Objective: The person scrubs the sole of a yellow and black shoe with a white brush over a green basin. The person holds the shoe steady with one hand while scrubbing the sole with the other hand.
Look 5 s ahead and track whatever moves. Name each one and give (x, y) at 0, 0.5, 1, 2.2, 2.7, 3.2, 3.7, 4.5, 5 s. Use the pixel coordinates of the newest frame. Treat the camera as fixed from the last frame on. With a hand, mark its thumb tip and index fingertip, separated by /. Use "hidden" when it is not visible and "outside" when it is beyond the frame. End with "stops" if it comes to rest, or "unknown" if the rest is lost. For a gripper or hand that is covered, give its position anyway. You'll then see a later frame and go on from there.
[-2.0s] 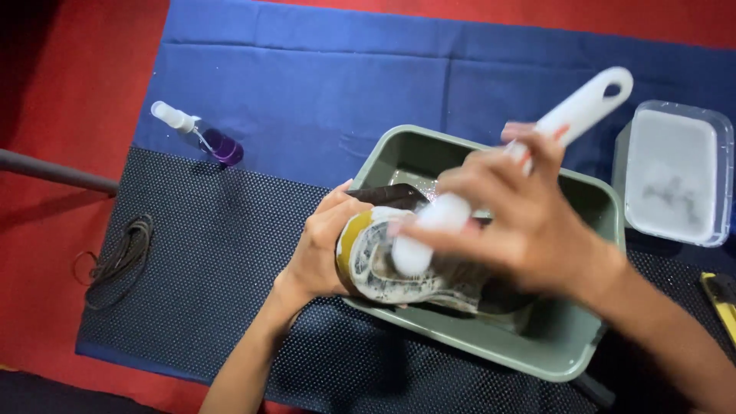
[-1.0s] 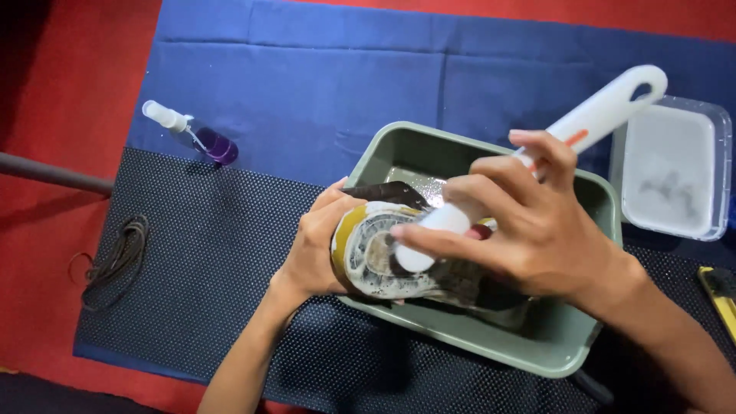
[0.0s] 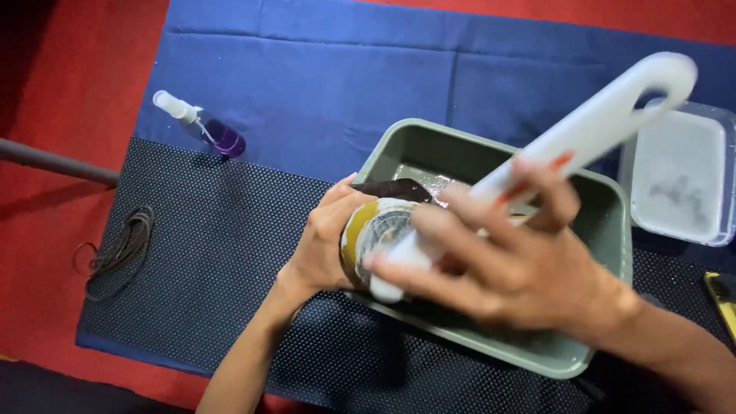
white scrub brush: (523, 178) (540, 187) (545, 202) (550, 218) (564, 211) (576, 207) (581, 197) (582, 197) (589, 207)
yellow and black shoe: (416, 244) (417, 243) (420, 246) (428, 249) (429, 248) (432, 250) stops
left hand: (386, 273)/(383, 210) (389, 277)/(384, 209) (391, 279)/(383, 208) (395, 277)/(386, 210) (392, 274)/(383, 212) (395, 274)/(385, 213) (395, 269)/(385, 209) (405, 291)/(392, 206) (400, 274)/(389, 206)
right hand: (401, 247)/(376, 254) (442, 250)/(395, 261) (460, 256)/(400, 280) (467, 272)/(417, 283) (478, 247)/(433, 266) (500, 233)/(448, 255) (526, 212)/(457, 241) (490, 225)/(459, 240) (496, 233)/(460, 249)

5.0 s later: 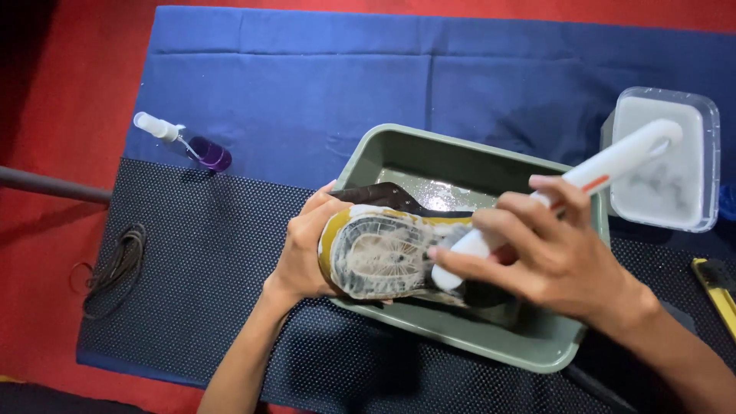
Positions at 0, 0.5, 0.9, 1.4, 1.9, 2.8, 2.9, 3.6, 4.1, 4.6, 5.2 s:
white scrub brush: (554, 200) (557, 214) (542, 235) (544, 236) (556, 236) (602, 206) (575, 234) (562, 222) (560, 230) (563, 229) (567, 218)
left hand: (380, 276)/(367, 210) (378, 276)/(365, 212) (377, 275)/(363, 217) (377, 277)/(362, 215) (374, 275)/(360, 218) (390, 297)/(370, 212) (375, 274)/(359, 219) (386, 270)/(370, 217) (375, 272)/(362, 219) (374, 273)/(360, 215) (391, 293)/(373, 215)
right hand: (469, 231)/(432, 249) (472, 249)/(439, 261) (475, 272)/(427, 284) (477, 271)/(429, 283) (490, 274)/(440, 285) (531, 228)/(474, 244) (504, 264)/(452, 277) (489, 243)/(444, 261) (504, 249)/(443, 271) (510, 249)/(447, 271) (496, 236)/(455, 250)

